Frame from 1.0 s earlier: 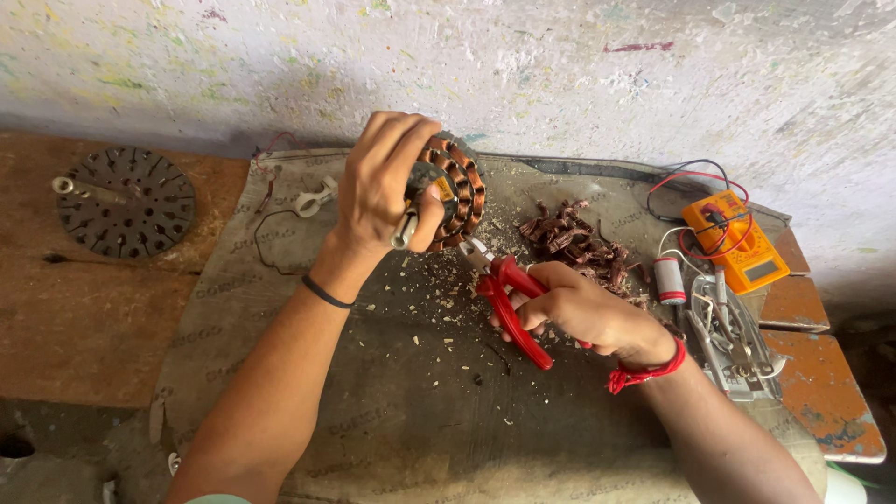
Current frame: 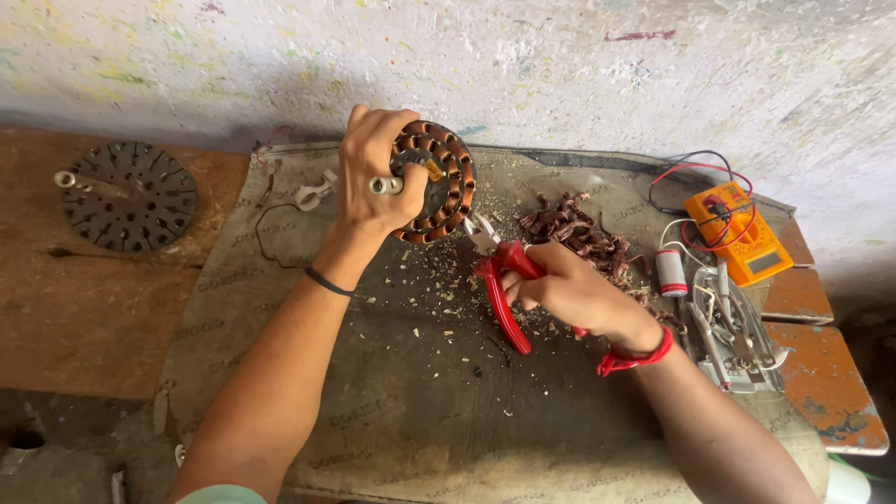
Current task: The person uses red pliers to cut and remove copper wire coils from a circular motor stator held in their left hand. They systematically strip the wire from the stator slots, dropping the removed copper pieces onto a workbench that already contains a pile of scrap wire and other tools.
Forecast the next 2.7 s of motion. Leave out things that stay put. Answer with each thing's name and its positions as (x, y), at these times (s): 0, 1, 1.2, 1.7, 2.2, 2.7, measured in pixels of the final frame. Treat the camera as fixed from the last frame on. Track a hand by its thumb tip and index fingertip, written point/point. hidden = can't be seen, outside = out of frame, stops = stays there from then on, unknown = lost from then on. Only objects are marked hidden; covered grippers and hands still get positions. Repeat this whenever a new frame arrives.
red-handled cutting pliers: (507, 274) (510, 289) (499, 280) (507, 239) (552, 215) (517, 262)
left hand: (409, 157)/(411, 129) (412, 182)/(420, 119) (413, 172)/(414, 113) (403, 144)/(399, 128) (385, 143)/(402, 114) (397, 153)/(402, 140)
right hand: (523, 294)/(508, 290) (484, 309)/(488, 308) (470, 299)/(488, 304) (510, 243)/(512, 226) (541, 217)/(526, 202) (544, 287)/(495, 263)

